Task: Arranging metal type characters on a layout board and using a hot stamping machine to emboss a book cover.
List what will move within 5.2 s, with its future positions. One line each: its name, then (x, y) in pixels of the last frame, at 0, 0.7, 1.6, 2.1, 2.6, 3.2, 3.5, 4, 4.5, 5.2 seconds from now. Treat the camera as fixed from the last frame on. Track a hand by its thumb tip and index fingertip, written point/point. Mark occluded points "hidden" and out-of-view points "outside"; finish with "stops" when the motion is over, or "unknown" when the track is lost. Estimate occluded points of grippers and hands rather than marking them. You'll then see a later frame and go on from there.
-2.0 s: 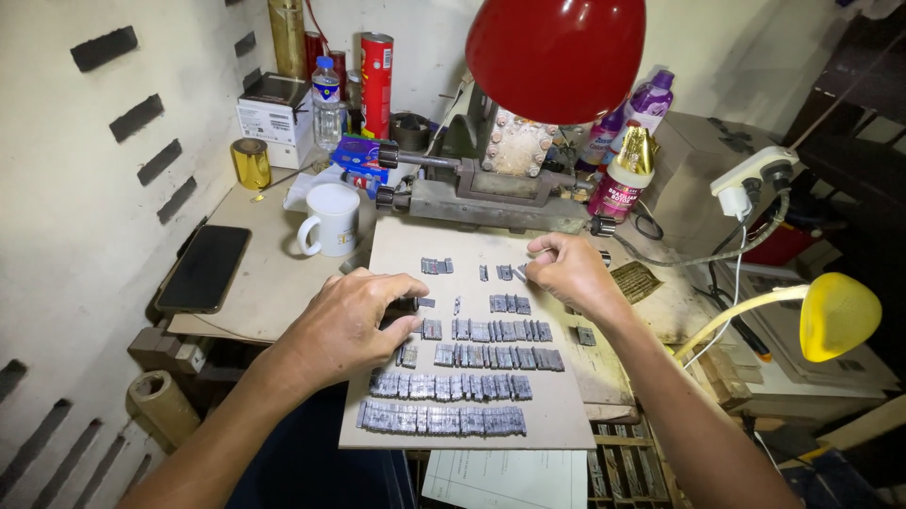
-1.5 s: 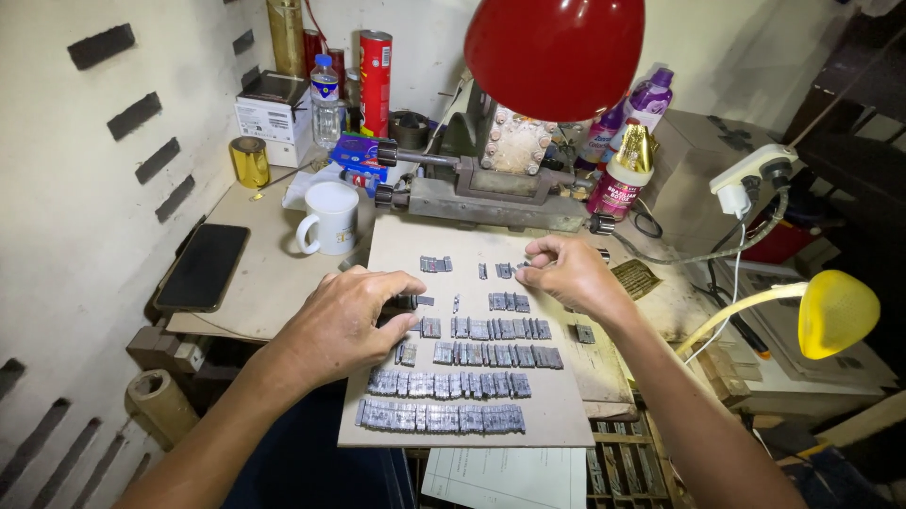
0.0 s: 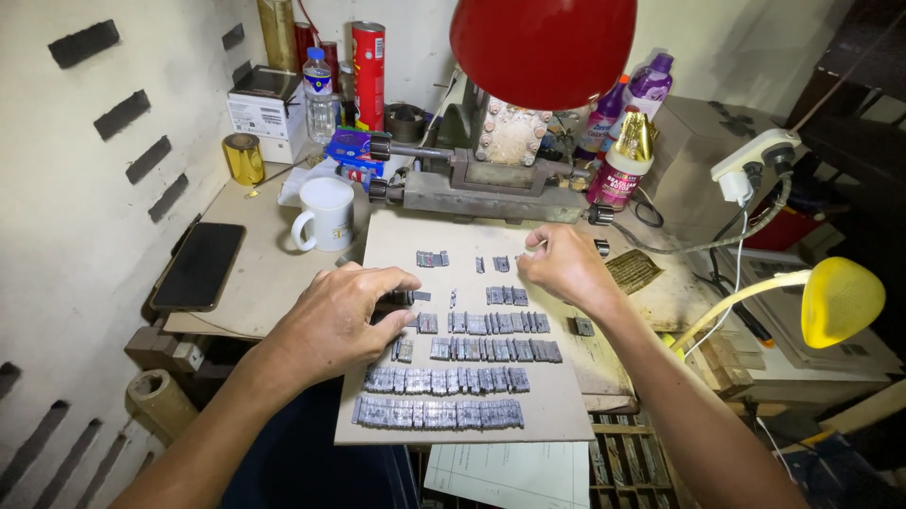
white printed paper sheet: (507, 475) (507, 475) (507, 475) (507, 475) (507, 475) (507, 475) (507, 475) (507, 475) (507, 475) (517, 452)
left hand: (406, 312)/(418, 295) (421, 317)/(435, 295) (371, 356)/(376, 312) unknown
right hand: (513, 276)/(525, 264) (508, 263)/(503, 264) (600, 306)/(591, 297) (561, 294)/(564, 298) (568, 293)/(564, 295) (572, 297)/(567, 303) (578, 302)/(571, 307) (579, 300)/(570, 309) (623, 295)/(614, 301) (594, 470)/(589, 478)

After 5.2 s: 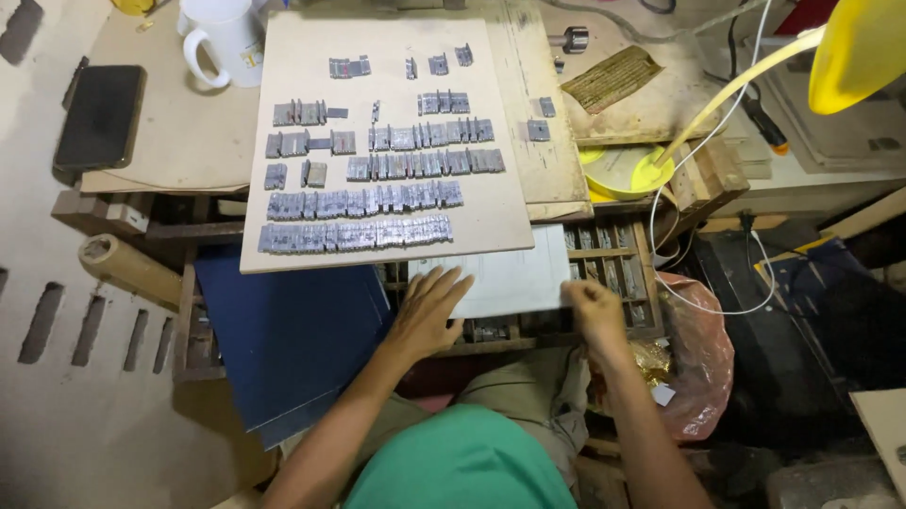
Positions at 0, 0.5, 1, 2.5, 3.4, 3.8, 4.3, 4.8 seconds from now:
white printed paper sheet: (491, 280) (509, 270) (489, 272) stops
left hand: (459, 320)/(472, 280) (462, 294)/(469, 267) (396, 303)/(396, 274) (380, 312)/(375, 292) stops
right hand: (567, 289)/(562, 296) (501, 332)/(500, 319) (501, 329)/(500, 325) (554, 137)/(545, 125) (548, 113)/(545, 116) (550, 105)/(536, 92) (540, 107)/(539, 113) (564, 125)/(559, 93)

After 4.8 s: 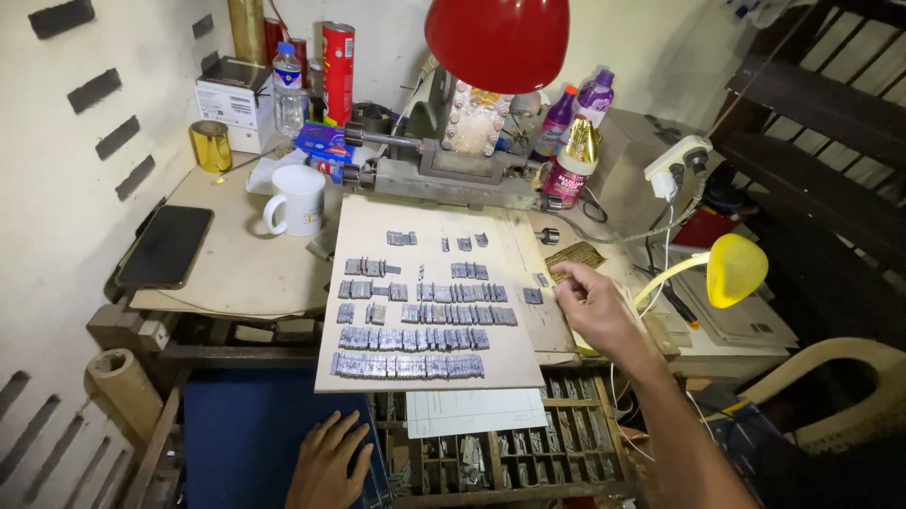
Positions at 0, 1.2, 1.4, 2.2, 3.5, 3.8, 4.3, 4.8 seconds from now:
narrow metal type piece: (541, 280) (543, 281) (541, 278) (511, 359) (505, 345) (505, 345) (505, 345) hidden
right hand: (557, 292)/(550, 270) (551, 283)/(552, 274) (541, 285)/(543, 272) (512, 375)/(515, 378) (547, 339)/(541, 333) (525, 361)/(519, 339) (514, 352)/(515, 355) (521, 340)/(526, 349)

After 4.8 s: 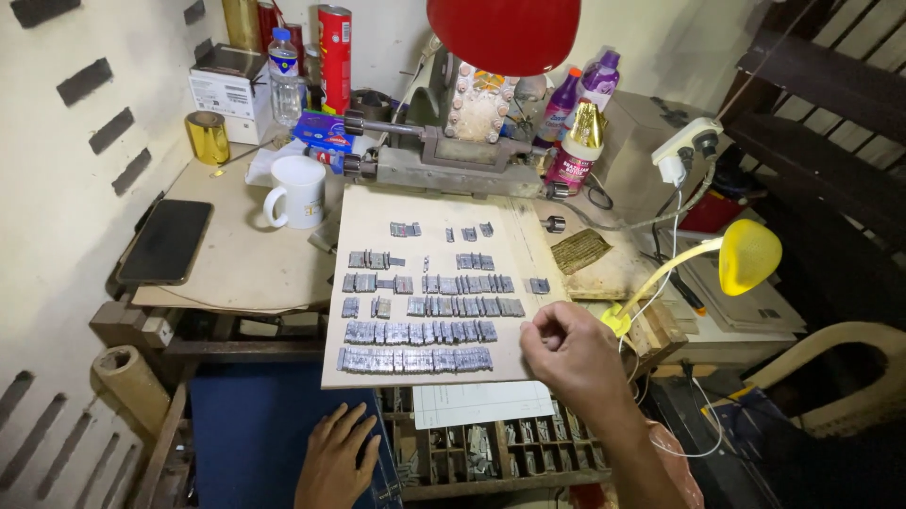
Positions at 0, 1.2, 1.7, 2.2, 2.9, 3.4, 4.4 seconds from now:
square block of metal type: (539, 286) (532, 334) (515, 358) (515, 358) (525, 352) (523, 351) (524, 336)
left hand: (378, 440)/(374, 417) (377, 441)/(374, 419) (430, 469)/(431, 441) (518, 406)/(512, 378) (533, 406)/(512, 363) (534, 406)/(523, 350) (524, 400)/(502, 353)
right hand: (530, 333)/(535, 342) (534, 345)/(542, 336) (524, 358)/(528, 348) (528, 340)/(531, 340) (540, 368)/(525, 335) (531, 364)/(520, 343) (537, 346)/(527, 322)

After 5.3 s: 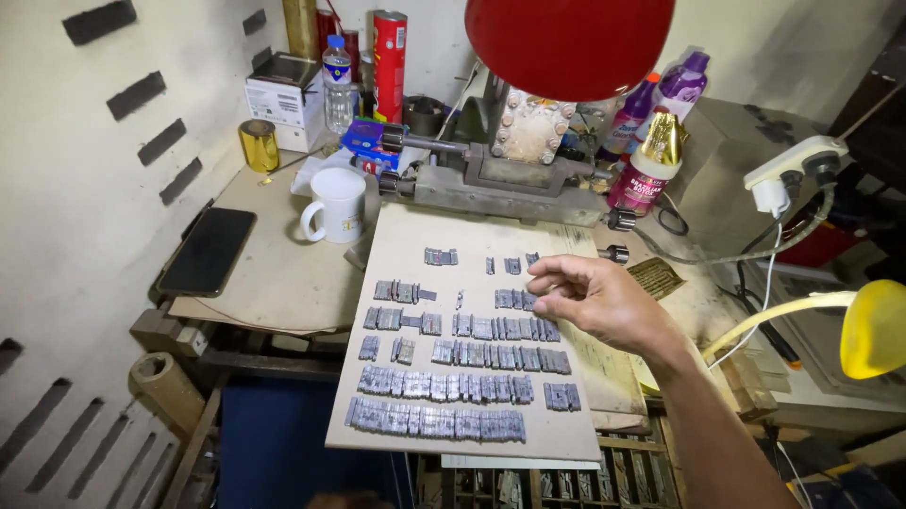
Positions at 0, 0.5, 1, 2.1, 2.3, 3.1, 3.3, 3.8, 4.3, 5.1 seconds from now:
rectangular block of metal type: hidden hidden (543, 294) (572, 307) (565, 428) (569, 437) stops
thin metal type sliver: hidden hidden hidden hidden hidden hidden hidden (492, 280) (595, 438) (587, 432)
left hand: outside/(392, 496) (349, 480)/(347, 471) (348, 479)/(346, 469) (348, 474)/(348, 469) (349, 478)/(350, 469) stops
right hand: (540, 307)/(527, 273) (531, 314)/(516, 276) (542, 306)/(526, 270) (571, 326)/(580, 331) (564, 443)/(579, 454) (506, 316)/(499, 300) (490, 314)/(484, 302) (482, 295)/(485, 291) (607, 456)/(603, 409) (533, 309)/(525, 284)

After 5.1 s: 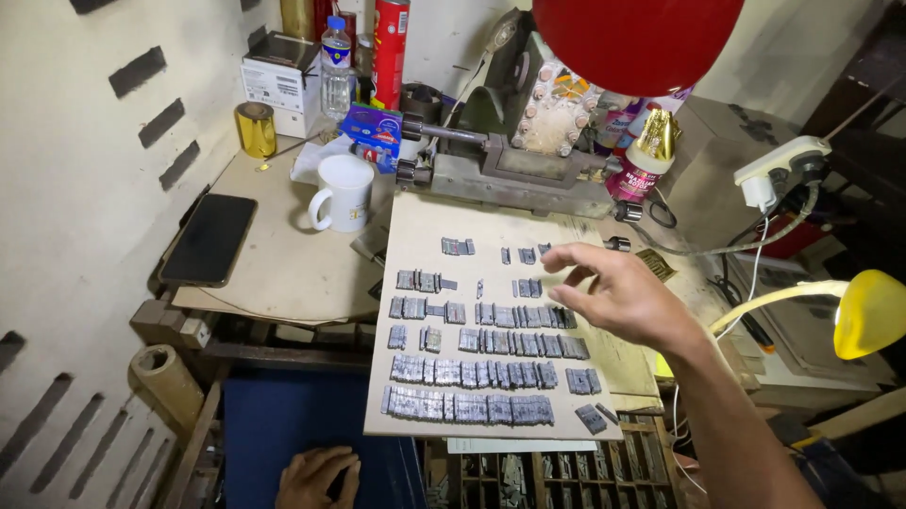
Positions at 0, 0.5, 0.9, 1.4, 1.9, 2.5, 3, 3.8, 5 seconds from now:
thin metal type sliver: hidden hidden hidden (558, 262) (625, 400) (607, 408) stops
left hand: (358, 467)/(358, 457) (359, 466)/(359, 456) (358, 465)/(358, 456) (354, 465)/(356, 456) (354, 463)/(354, 455) (352, 464)/(353, 455) (358, 467)/(358, 461) (354, 461)/(356, 454) outside/(586, 455)
right hand: (552, 296)/(541, 272) (534, 300)/(514, 267) (537, 294)/(513, 265) (561, 277)/(542, 250) (638, 418)/(628, 387) (633, 417)/(623, 397) (535, 504)/(530, 486) (525, 485)/(525, 486) (628, 449)/(640, 428)

